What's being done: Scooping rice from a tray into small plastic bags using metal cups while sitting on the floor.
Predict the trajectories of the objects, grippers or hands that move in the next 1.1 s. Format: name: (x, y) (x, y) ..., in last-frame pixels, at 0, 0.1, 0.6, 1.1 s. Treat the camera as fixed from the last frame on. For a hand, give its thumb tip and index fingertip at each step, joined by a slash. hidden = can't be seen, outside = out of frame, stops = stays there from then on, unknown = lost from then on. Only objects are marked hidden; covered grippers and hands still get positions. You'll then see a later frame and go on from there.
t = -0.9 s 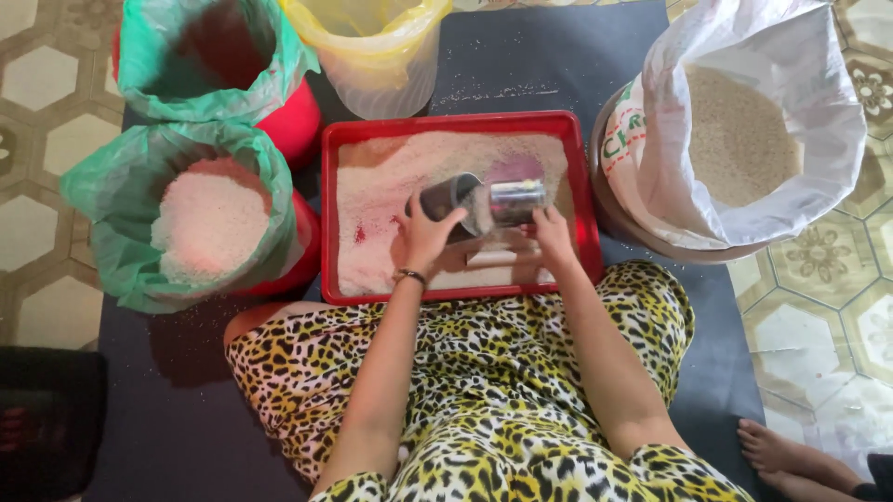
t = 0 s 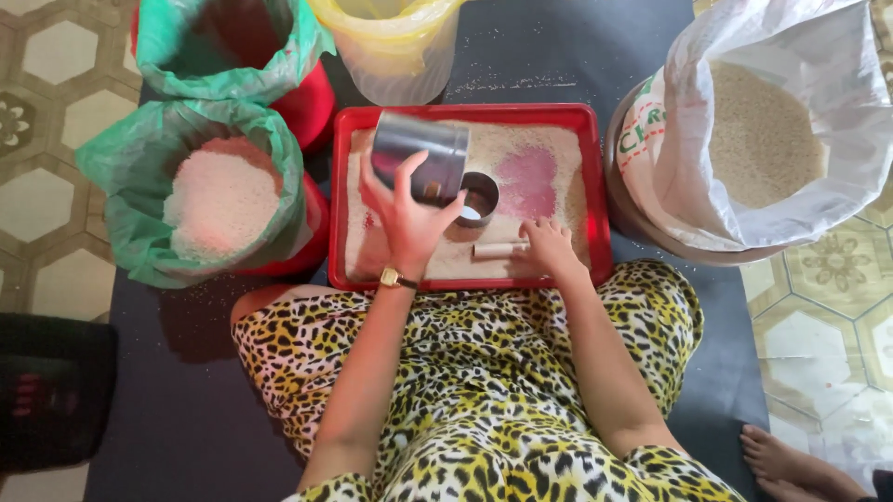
large dark metal cup: (419, 158) (427, 141) (415, 141) (393, 218)
short white leveling tube: (502, 251) (502, 251) (504, 252) (473, 173)
left hand: (466, 194)/(427, 155) (471, 180)/(437, 141) (463, 170)/(419, 134) (432, 243)/(391, 209)
right hand: (514, 257)/(523, 237) (517, 263)/(526, 244) (516, 262)/(520, 245) (487, 186)/(492, 173)

